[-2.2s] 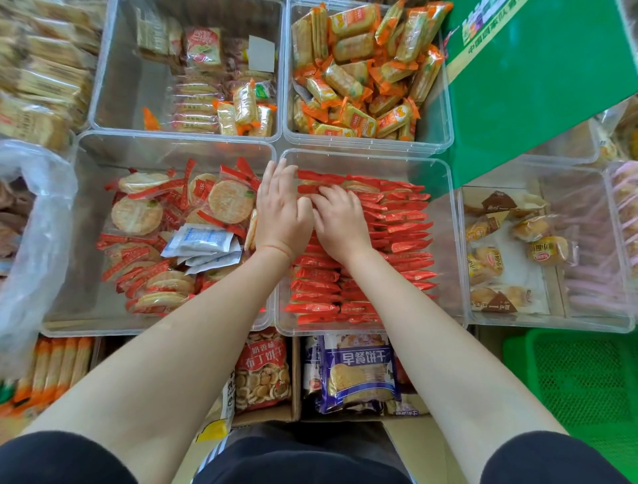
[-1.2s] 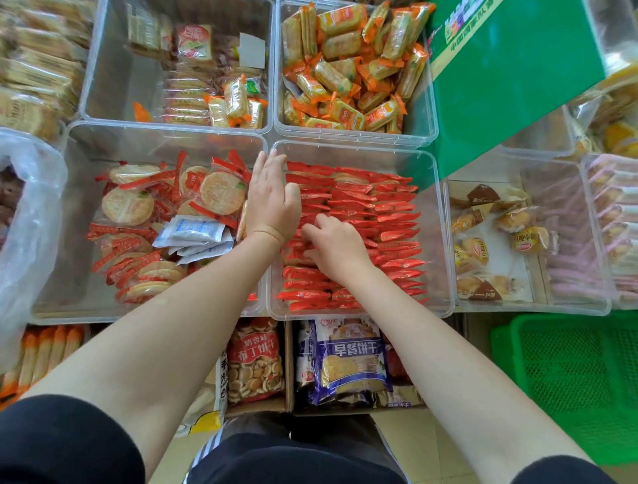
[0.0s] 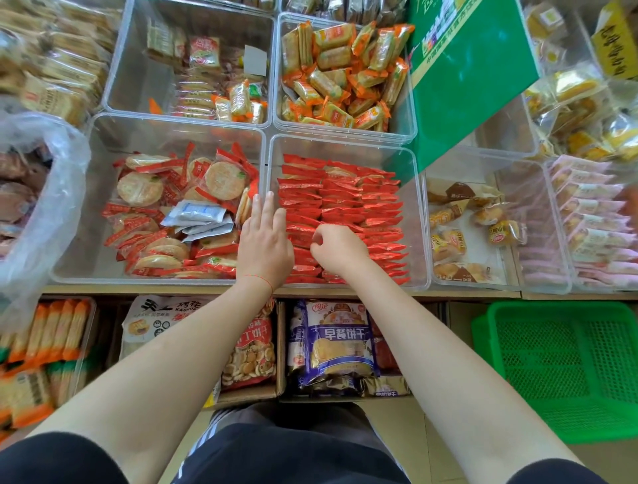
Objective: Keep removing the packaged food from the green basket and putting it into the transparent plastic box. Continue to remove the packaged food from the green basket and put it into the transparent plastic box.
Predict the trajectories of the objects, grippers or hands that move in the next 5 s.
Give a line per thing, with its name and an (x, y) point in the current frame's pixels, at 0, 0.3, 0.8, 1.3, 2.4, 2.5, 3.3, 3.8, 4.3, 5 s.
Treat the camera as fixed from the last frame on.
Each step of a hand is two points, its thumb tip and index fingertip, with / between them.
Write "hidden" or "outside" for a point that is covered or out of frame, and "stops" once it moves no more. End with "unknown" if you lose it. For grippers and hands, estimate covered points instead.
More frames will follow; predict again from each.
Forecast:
left hand: (282, 234)/(280, 211) (281, 234)/(280, 210) (281, 241)/(283, 240) (276, 237)/(279, 241) (281, 237)/(279, 230) stops
right hand: (316, 242)/(316, 237) (305, 244)/(297, 238) (307, 238)/(299, 236) (335, 242)/(330, 244) (340, 279)/(342, 240) (336, 271)/(339, 234) (362, 267)/(352, 273) (335, 278)/(338, 275) (339, 272)/(339, 274) (352, 273)/(345, 268)

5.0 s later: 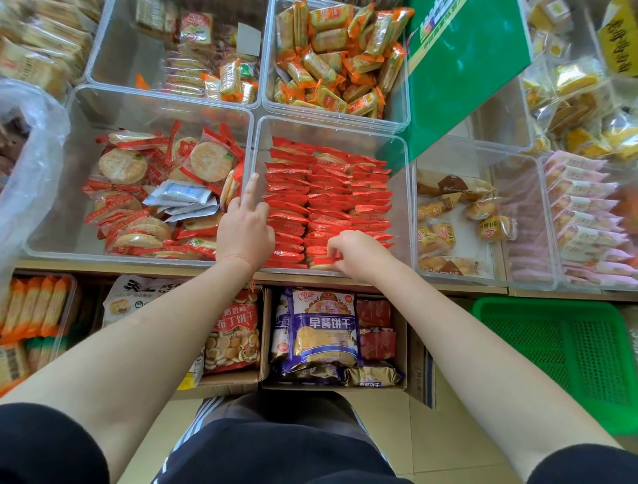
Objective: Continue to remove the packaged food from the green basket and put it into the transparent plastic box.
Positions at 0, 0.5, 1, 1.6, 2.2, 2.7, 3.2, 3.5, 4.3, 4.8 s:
left hand: (265, 223)/(261, 218) (263, 224)/(261, 217) (264, 224)/(262, 218) (264, 225)/(261, 219) (280, 193)/(272, 159) (282, 191)/(273, 170) stops
right hand: (336, 261)/(330, 255) (323, 264)/(323, 261) (333, 260)/(326, 262) (327, 228)/(327, 234) (323, 187)/(327, 160) (332, 163)/(330, 160) (332, 166)/(332, 162) (339, 159)/(336, 161) (378, 168)/(375, 161) (363, 178)/(371, 165)

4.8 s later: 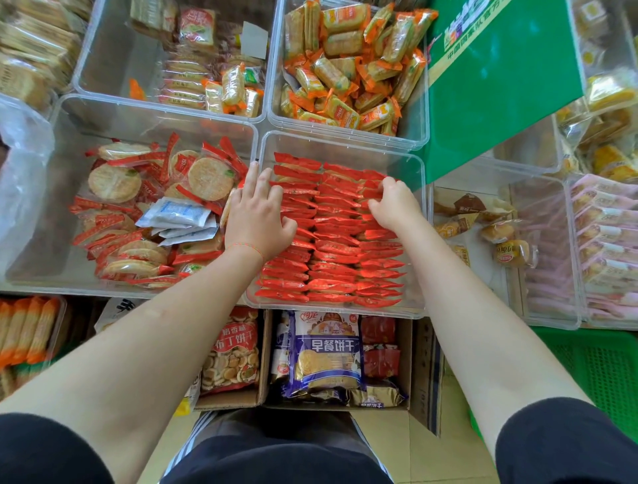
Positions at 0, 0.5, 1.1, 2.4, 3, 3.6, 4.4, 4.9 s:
left hand: (287, 216)/(275, 195) (286, 216)/(275, 196) (288, 215)/(275, 196) (288, 216)/(273, 197) (286, 217)/(271, 200) (286, 216)/(272, 201) (287, 214)/(273, 201) (274, 204)/(277, 181)
right hand: (374, 198)/(384, 184) (376, 225)/(371, 227) (375, 246)/(377, 242) (378, 256)/(374, 259) (379, 260)/(378, 265) (356, 231)/(375, 203) (317, 210)/(341, 177) (280, 217)/(295, 184)

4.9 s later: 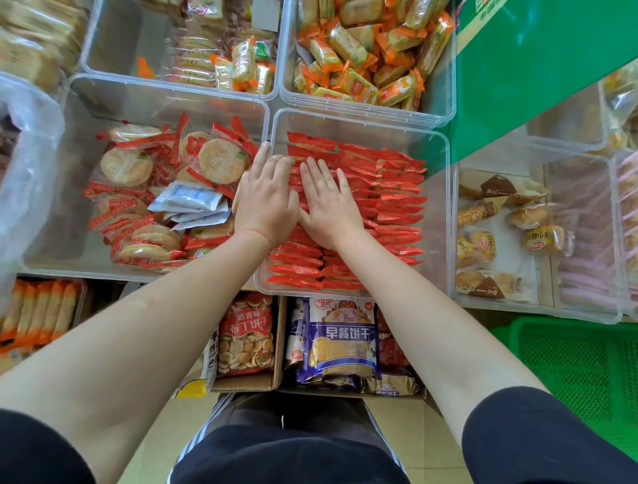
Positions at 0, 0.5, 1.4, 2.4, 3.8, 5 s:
left hand: (286, 187)/(289, 162) (292, 194)/(289, 174) (290, 194)/(286, 179) (316, 244)/(311, 235) (355, 261)/(349, 262) (349, 270)/(346, 272)
right hand: (292, 200)/(308, 166) (347, 198)/(354, 172) (350, 266)/(343, 261) (363, 267)/(343, 274) (402, 262)/(396, 263) (409, 275)/(405, 281)

